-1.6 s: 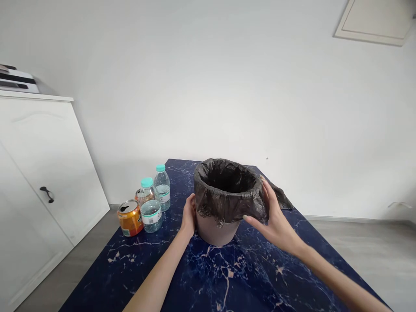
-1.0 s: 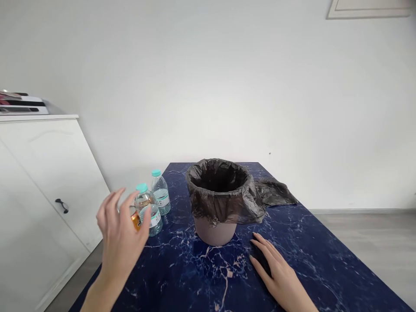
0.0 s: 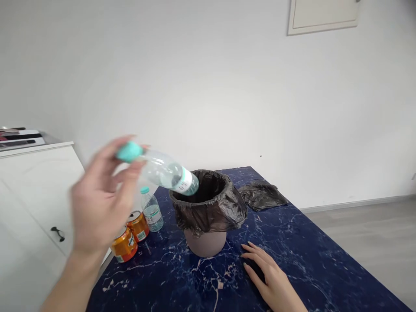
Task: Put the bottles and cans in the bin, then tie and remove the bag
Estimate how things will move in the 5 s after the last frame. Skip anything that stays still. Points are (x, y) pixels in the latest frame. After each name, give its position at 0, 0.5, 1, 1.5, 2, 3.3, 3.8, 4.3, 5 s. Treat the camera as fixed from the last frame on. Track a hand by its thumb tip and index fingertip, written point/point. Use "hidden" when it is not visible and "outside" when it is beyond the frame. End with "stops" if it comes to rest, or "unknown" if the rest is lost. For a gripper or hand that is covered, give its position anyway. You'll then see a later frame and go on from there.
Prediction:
clear bottle with teal cap: (167, 215) (191, 196) (181, 202) (181, 202) (181, 202) (181, 202) (181, 202) (181, 202) hidden
clear bottle with teal cap: (151, 211) (151, 211) (151, 211) (131, 170) (194, 192) hidden hidden hidden hidden
orange soda can: (124, 245) (124, 245) (124, 245) (124, 245) (124, 245) (110, 203) (197, 198) stops
orange soda can: (138, 226) (138, 226) (138, 226) (138, 226) (138, 226) (138, 226) (138, 226) (141, 226) (207, 197)

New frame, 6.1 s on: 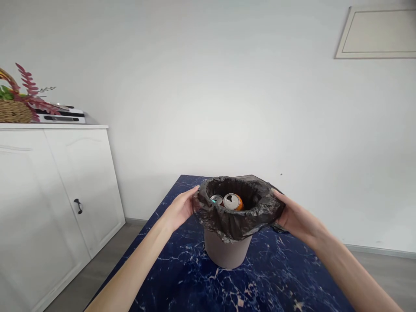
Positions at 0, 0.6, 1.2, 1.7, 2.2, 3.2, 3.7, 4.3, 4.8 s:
black plastic bin bag: (237, 211) (246, 194) (251, 190) (244, 209) (247, 209) (239, 191) (248, 198) (242, 197) (237, 196)
left hand: (200, 188)/(201, 192) (196, 172)/(189, 173) (180, 165)/(175, 165) (176, 208)/(173, 213) (214, 226)/(211, 211) (203, 150)/(207, 162) (230, 191)/(232, 199) (227, 164)/(233, 178) (215, 204)/(211, 193)
right hand: (271, 192)/(265, 189) (286, 188)/(302, 184) (312, 184)/(324, 184) (314, 223)/(318, 236) (269, 233)/(262, 208) (288, 159)/(285, 168) (272, 163)/(256, 182) (288, 180)/(257, 167) (265, 198)/(253, 178)

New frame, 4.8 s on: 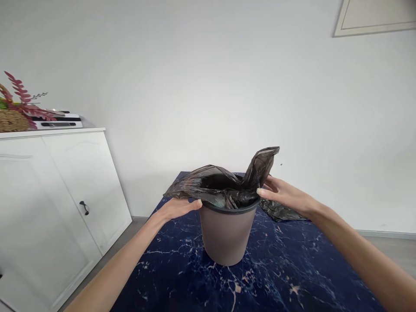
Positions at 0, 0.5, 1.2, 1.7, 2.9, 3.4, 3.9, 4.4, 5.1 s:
black plastic bin bag: (228, 189) (228, 179) (227, 190) (224, 192) (223, 191) (223, 205) (225, 193) (224, 193) (217, 190)
left hand: (205, 198)/(205, 188) (192, 159)/(200, 160) (222, 159)/(222, 178) (215, 156)/(210, 177) (212, 158)/(214, 169) (232, 182)/(240, 183) (224, 189)/(205, 162) (217, 177)/(229, 185) (200, 158)/(207, 164)
right hand: (254, 189)/(245, 171) (256, 148)/(242, 150) (233, 150)/(239, 160) (221, 181)/(225, 189) unknown

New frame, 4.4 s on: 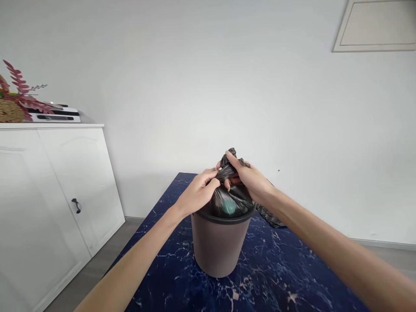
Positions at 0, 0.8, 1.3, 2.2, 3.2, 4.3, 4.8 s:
black plastic bin bag: (228, 196) (221, 193) (227, 200) (224, 203) (219, 204) (223, 201) (289, 209)
small mauve waste bin: (220, 243) (220, 243) (220, 243) (220, 243) (220, 243) (220, 243) (219, 234)
left hand: (221, 179)/(233, 188) (206, 160)/(212, 166) (222, 172)/(219, 192) (221, 190)/(225, 195) (223, 173)/(216, 182) (204, 186)/(189, 168) (223, 227)/(202, 188)
right hand: (221, 151)/(216, 170) (230, 163)/(228, 166) (218, 168)/(223, 182) (227, 180)/(223, 198) (224, 184)/(226, 191) (218, 188)/(227, 192) unknown

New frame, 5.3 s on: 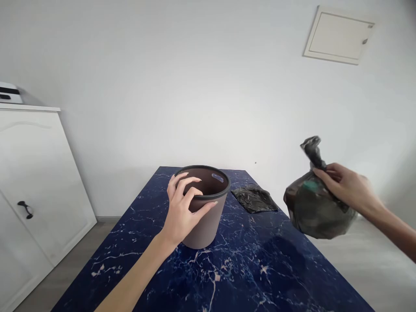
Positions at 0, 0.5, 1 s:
black plastic bin bag: (318, 202) (291, 216) (301, 223)
small mauve waste bin: (202, 208) (194, 203) (190, 204)
left hand: (211, 201)/(201, 200) (202, 195)/(194, 194) (185, 198)/(171, 181)
right hand: (314, 170)/(318, 176) (271, 207)/(275, 213) (267, 221)/(270, 221)

